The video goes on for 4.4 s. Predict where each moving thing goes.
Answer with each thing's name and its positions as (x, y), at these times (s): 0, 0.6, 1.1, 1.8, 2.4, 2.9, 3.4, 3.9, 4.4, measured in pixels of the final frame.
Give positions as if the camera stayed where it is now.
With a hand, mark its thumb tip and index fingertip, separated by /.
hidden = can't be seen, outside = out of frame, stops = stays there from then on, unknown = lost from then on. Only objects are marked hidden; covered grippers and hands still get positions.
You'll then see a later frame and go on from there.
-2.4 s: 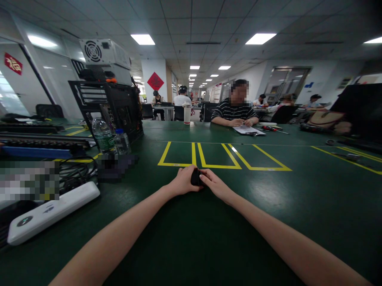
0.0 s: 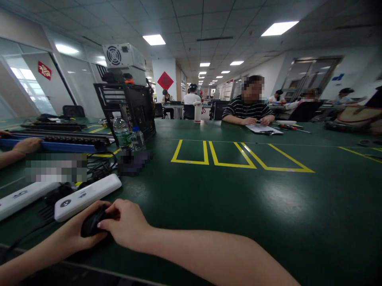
black computer mouse: (94, 221) (187, 176) (211, 177) stops
left hand: (104, 227)/(111, 205) (195, 186)/(194, 174) (219, 190)/(219, 169) (218, 190)/(218, 167) (216, 190)/(217, 168) (216, 189)/(216, 166) (215, 188)/(216, 168) (213, 186)/(216, 167) (213, 186)/(216, 165)
right hand: (95, 226)/(105, 214) (191, 180)/(190, 175) (217, 178)/(215, 172) (217, 180)/(215, 173) (214, 180)/(215, 174) (216, 177)/(215, 173) (216, 181)/(215, 172) stops

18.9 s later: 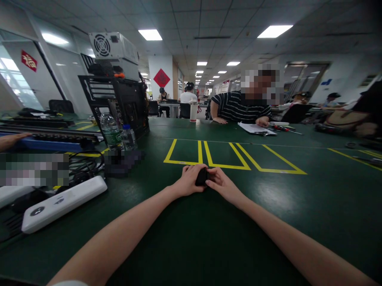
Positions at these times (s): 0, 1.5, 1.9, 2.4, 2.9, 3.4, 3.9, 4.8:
black computer mouse: (202, 176) (202, 177) (202, 177) (202, 177) (202, 176) (205, 175) (203, 174) (60, 244)
left hand: (205, 188)/(209, 168) (205, 188)/(209, 168) (205, 188)/(209, 168) (206, 188)/(209, 168) (206, 187)/(209, 168) (206, 184)/(203, 167) (208, 183)/(203, 167) (76, 248)/(85, 217)
right hand: (208, 181)/(207, 174) (208, 178)/(207, 170) (209, 178)/(208, 173) (209, 181)/(208, 173) (209, 180)/(206, 171) (216, 182)/(213, 172) (212, 183)/(210, 174) (53, 254)/(76, 230)

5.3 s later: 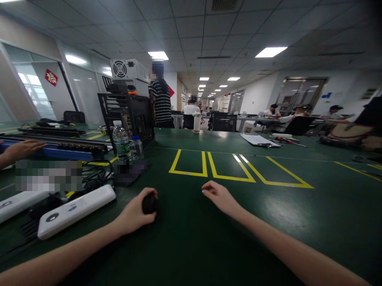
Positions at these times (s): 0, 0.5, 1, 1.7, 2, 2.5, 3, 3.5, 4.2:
black computer mouse: (149, 203) (213, 191) (206, 193) stops
left hand: (156, 213)/(159, 195) (219, 205)/(219, 182) (212, 208)/(212, 185) (213, 209)/(214, 185) (215, 210)/(216, 185) (213, 210)/(217, 187) (212, 208)/(216, 186) stops
right hand: (205, 191)/(202, 189) (219, 189)/(217, 187) (211, 197)/(210, 190) (212, 195)/(212, 190) (213, 195)/(211, 189) (214, 200)/(212, 193) (214, 196)/(212, 191) stops

